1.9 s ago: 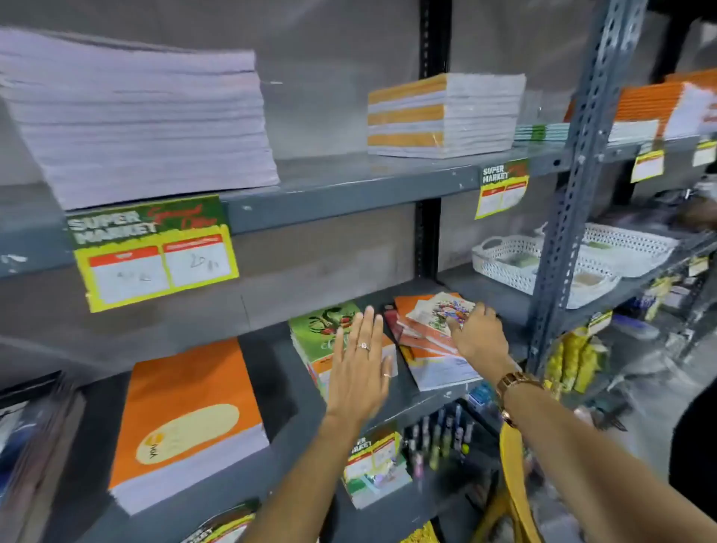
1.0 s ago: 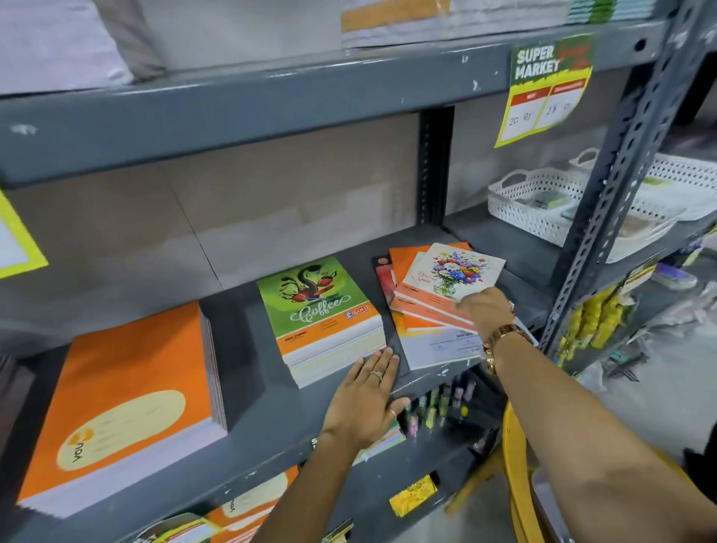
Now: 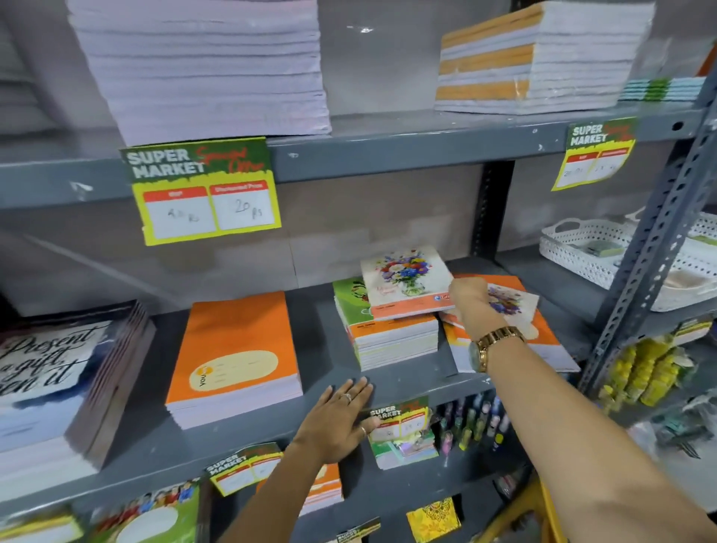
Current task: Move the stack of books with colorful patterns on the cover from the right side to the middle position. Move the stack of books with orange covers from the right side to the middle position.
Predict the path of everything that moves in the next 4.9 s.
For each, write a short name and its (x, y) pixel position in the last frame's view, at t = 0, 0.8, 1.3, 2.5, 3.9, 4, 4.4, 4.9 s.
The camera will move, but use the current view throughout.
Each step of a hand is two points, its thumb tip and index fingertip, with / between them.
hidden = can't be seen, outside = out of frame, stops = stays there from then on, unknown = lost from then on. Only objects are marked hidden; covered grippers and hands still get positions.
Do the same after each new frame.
floral-cover notebook: (407, 282) (383, 306) (383, 306) (383, 306) hidden hidden hidden hidden
floral-cover notebook: (503, 306) (504, 303) (498, 302) (415, 271) (380, 302) stops
small bunch of orange notebooks: (501, 313) (501, 313) (501, 313) (501, 313) (499, 304) (502, 304) (504, 301) (504, 297)
left hand: (380, 414)/(373, 377) (405, 405)/(398, 370) (446, 391)/(438, 358) (380, 406)/(369, 368) (461, 378)/(454, 349) (472, 370)/(464, 342) (480, 346)/(459, 326) (468, 331)/(457, 324)
right hand: (456, 284)/(456, 283) (465, 298)/(481, 297) (497, 324)/(523, 327) (451, 282)/(452, 279) (536, 334)/(546, 343) (536, 333)/(545, 342) (518, 331)/(543, 336) (539, 331)/(551, 329)

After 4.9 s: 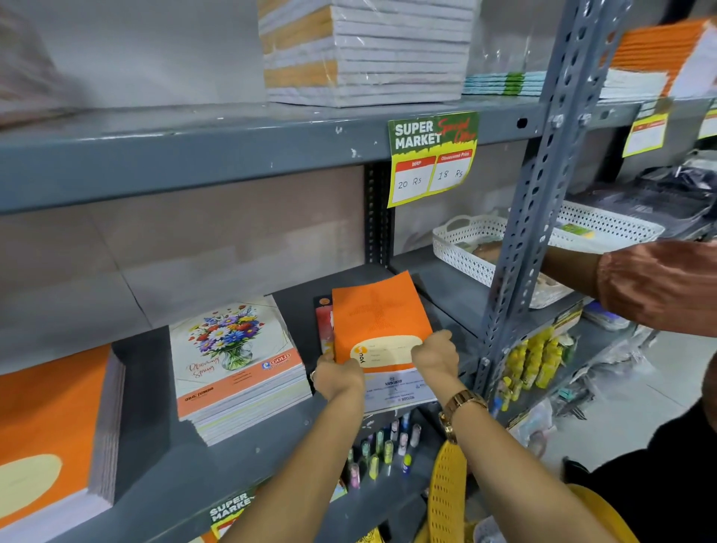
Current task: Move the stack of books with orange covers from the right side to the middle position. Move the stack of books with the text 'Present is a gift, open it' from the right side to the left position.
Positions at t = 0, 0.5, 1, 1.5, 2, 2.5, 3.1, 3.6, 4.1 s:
small bunch of orange notebooks: (381, 321) (395, 305) (261, 317) (25, 409) outside outside stops
small bunch of 'Present is a gift, open it' notebooks: (392, 386) (392, 386) (392, 386) (392, 386) (392, 386) (392, 386) (392, 386) (375, 352) (383, 354)
left hand: (346, 365)/(337, 356) (347, 354)/(344, 350) (205, 389)/(212, 379) outside outside outside (261, 407)/(266, 404) (344, 392)/(342, 407) (347, 395)/(348, 386)
right hand: (424, 351)/(438, 345) (446, 340)/(444, 327) (320, 359)/(321, 343) (74, 450)/(105, 417) (46, 489)/(73, 464) (152, 421)/(144, 403) (407, 373)/(398, 360) (439, 374)/(444, 374) (449, 369)/(457, 373)

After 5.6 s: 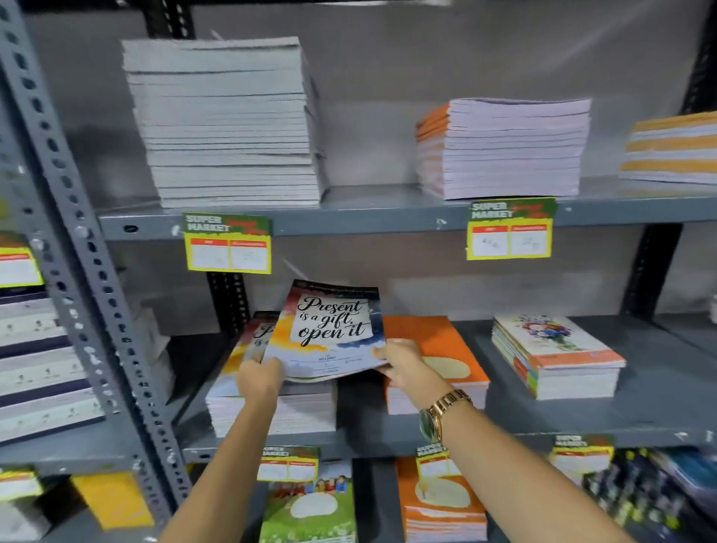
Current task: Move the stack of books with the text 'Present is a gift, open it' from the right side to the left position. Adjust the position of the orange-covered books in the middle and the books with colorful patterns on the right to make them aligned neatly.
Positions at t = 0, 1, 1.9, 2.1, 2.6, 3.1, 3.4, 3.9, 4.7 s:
small bunch of 'Present is a gift, open it' notebooks: (329, 329) (285, 350) stops
left hand: (272, 369)/(278, 362) (254, 394)/(255, 373) (242, 393)/(254, 372) (240, 394)/(253, 372) (240, 396)/(253, 374) (310, 405)/(306, 391) (384, 383)/(377, 370) (410, 383)/(410, 360) (411, 386)/(408, 364)
right hand: (372, 359)/(370, 350) (300, 389)/(306, 363) (304, 389)/(305, 369) (304, 389)/(306, 367) (309, 389)/(307, 366) (405, 383)/(415, 391) (457, 414)/(459, 391) (463, 390)/(456, 363) (462, 378)/(457, 360)

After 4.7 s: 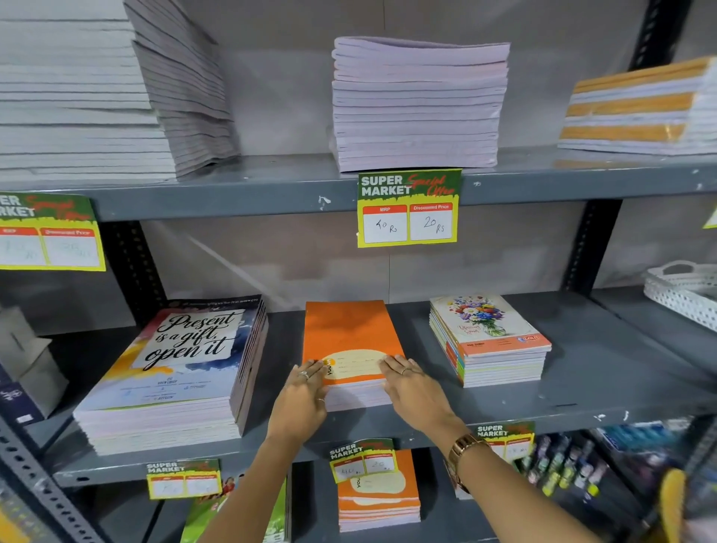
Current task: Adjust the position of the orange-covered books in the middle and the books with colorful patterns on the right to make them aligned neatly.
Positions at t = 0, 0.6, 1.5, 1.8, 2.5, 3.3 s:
left hand: (325, 384)/(325, 358) (424, 357)/(412, 327) (477, 353)/(468, 324) stops
right hand: (378, 373)/(379, 351) (500, 344)/(501, 320) (533, 347)/(528, 325) stops

